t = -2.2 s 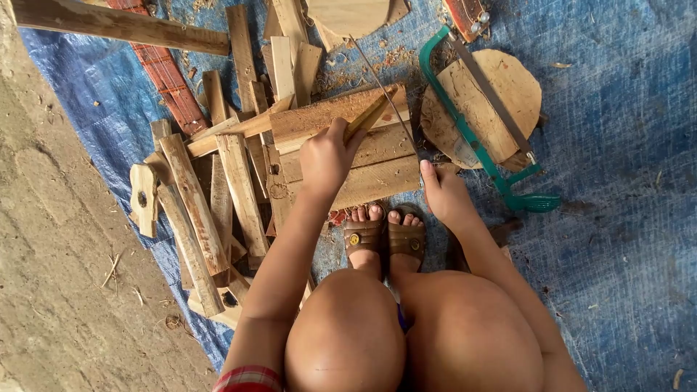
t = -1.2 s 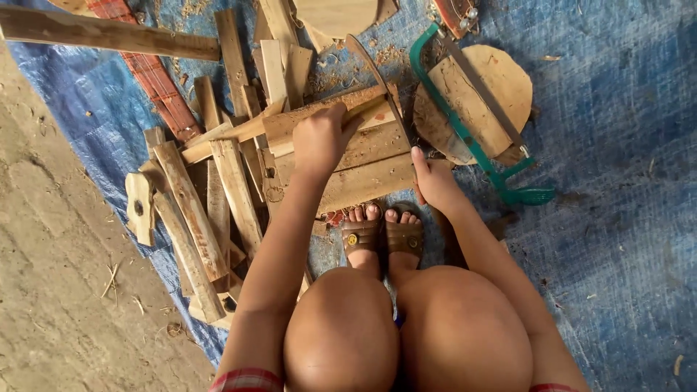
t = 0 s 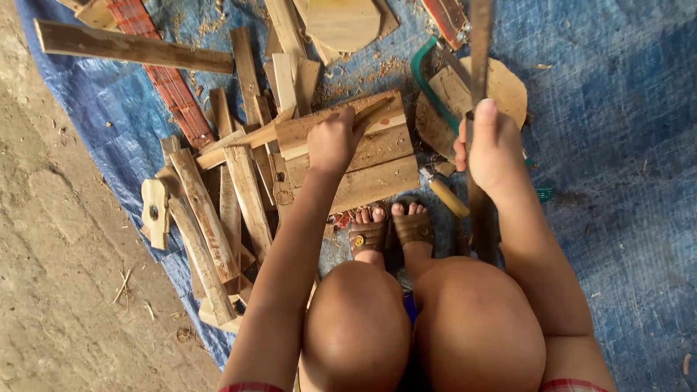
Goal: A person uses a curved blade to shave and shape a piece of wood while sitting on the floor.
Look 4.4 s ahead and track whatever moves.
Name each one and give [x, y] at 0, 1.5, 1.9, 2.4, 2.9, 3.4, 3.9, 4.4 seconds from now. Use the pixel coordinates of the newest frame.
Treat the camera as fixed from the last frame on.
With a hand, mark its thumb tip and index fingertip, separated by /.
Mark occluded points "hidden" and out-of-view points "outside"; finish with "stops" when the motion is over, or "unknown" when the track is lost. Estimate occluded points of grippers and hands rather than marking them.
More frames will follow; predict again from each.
curved sickle blade with long handle: [479, 65] [394, 115] [405, 99] [391, 119] [400, 125] [407, 92] [395, 116] [396, 113]
small tapered piece of wood: [367, 114] [364, 120] [363, 118] [358, 116] [354, 123] [356, 122] [356, 125] [352, 119]
left hand: [367, 121]/[349, 126] [363, 132]/[344, 133] [362, 127]/[345, 130] [358, 128]/[341, 132] [358, 132]/[336, 133] [353, 132]/[333, 133] [353, 135]/[331, 139] [352, 130]/[330, 134]
right hand: [491, 97]/[460, 148] [414, 146]/[423, 191] [427, 135]/[425, 178] [408, 148]/[411, 184] [415, 144]/[408, 186] [424, 132]/[422, 163] [413, 152]/[414, 187] [413, 147]/[412, 181]

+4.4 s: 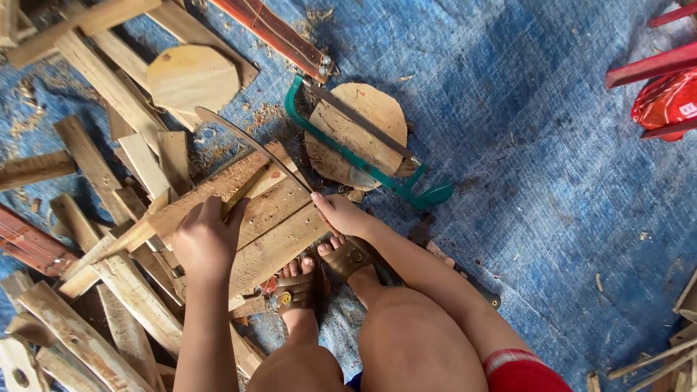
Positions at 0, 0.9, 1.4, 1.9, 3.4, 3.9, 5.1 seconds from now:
curved sickle blade with long handle: [285, 169] [287, 170] [281, 173] [279, 169] [303, 163] [300, 194] [288, 185]
right hand: [315, 194]/[328, 225] [317, 194]/[328, 224] [311, 197]/[324, 223] [310, 194]/[327, 220] [330, 190]/[339, 213] [327, 217]/[344, 239] [315, 198]/[329, 242]

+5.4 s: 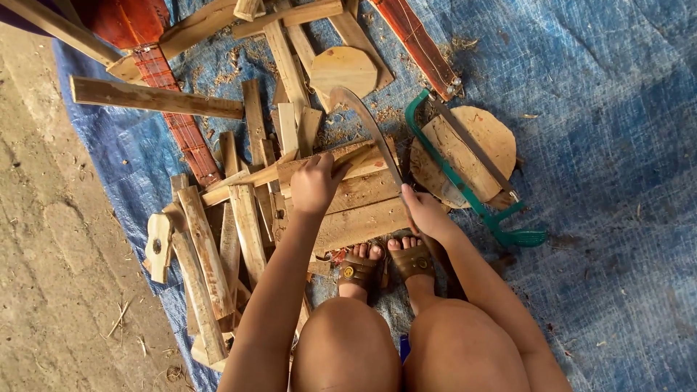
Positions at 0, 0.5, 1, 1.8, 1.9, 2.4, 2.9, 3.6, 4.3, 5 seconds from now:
curved sickle blade with long handle: [388, 158] [384, 162] [382, 157] [378, 163] [377, 164] [381, 149] [375, 163] [388, 140] [371, 160] [364, 163]
small tapered piece of wood: [346, 158] [347, 162] [343, 161] [341, 168] [340, 167] [342, 166] [342, 168] [334, 165] stops
left hand: [348, 167]/[329, 169] [344, 174]/[329, 172] [342, 171]/[323, 176] [340, 178]/[322, 179] [339, 178]/[321, 179] [339, 177]/[321, 179] [338, 177]/[321, 177] [333, 173]/[315, 176] [332, 176]/[314, 177] [332, 180]/[318, 178]
right hand: [402, 186]/[407, 222] [398, 189]/[404, 230] [401, 178]/[398, 219] [393, 187]/[395, 227] [394, 186]/[395, 224] [398, 179]/[398, 215] [389, 189]/[393, 231] [409, 176]/[406, 210] [388, 178]/[389, 217] [381, 187]/[389, 216]

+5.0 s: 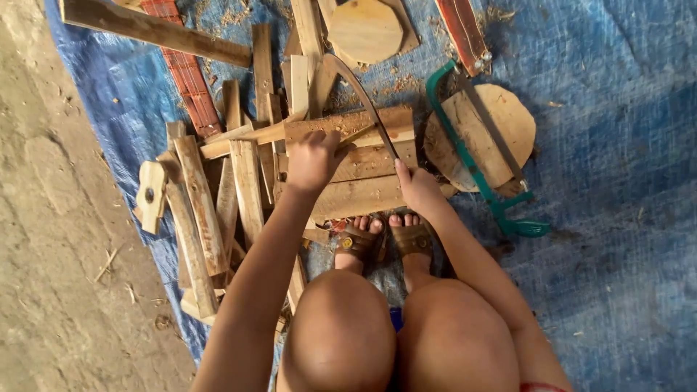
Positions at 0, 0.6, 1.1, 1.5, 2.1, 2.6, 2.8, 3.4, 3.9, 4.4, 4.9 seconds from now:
curved sickle blade with long handle: [383, 133] [385, 127] [432, 99] [385, 136] [386, 136] [396, 130] [433, 105] [401, 132] [402, 132] [411, 132] [411, 135]
small tapered piece of wood: [352, 137] [357, 133] [355, 126] [352, 132] [345, 135] [353, 133] [358, 129] [367, 132] [371, 139] [370, 132] [364, 128]
left hand: [348, 148]/[333, 145] [356, 143]/[338, 143] [351, 137]/[333, 137] [348, 142]/[332, 140] [346, 144]/[324, 146] [353, 144]/[334, 141] [357, 143]/[339, 139] [361, 146]/[346, 145] [364, 148]/[353, 144] [367, 144]/[347, 143] [363, 143]/[342, 139]
right hand: [399, 161]/[403, 192] [401, 155]/[413, 173] [449, 145]/[442, 179] [402, 165]/[413, 206] [403, 162]/[402, 199] [413, 166]/[413, 196] [443, 154]/[434, 189] [416, 161]/[419, 198] [414, 166]/[420, 212] [426, 159]/[420, 199] [425, 167]/[422, 198]

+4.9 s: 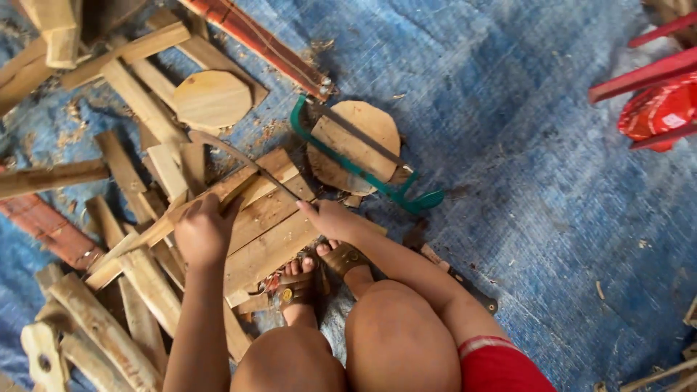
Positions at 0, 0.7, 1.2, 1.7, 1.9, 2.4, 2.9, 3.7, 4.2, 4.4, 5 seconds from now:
right hand: [296, 205]/[314, 230] [299, 206]/[310, 219] [302, 207]/[313, 220] [300, 207]/[312, 218] stops

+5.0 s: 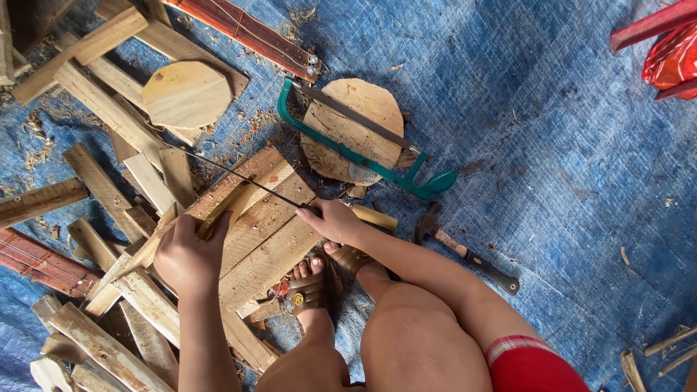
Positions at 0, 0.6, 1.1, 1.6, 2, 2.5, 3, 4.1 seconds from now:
left hand: [228, 217]/[201, 228] [220, 218]/[197, 240] [228, 214]/[210, 226] [223, 208]/[196, 217] [217, 210]/[193, 236] [213, 210]/[190, 237] [216, 209]/[195, 232] [231, 208]/[207, 220]
right hand: [300, 214]/[313, 222] [291, 227]/[306, 228] [296, 226]/[310, 221] [301, 231]/[315, 221] [304, 230]/[315, 220] [303, 229]/[316, 219] [306, 236]/[322, 236] [300, 216]/[318, 219]

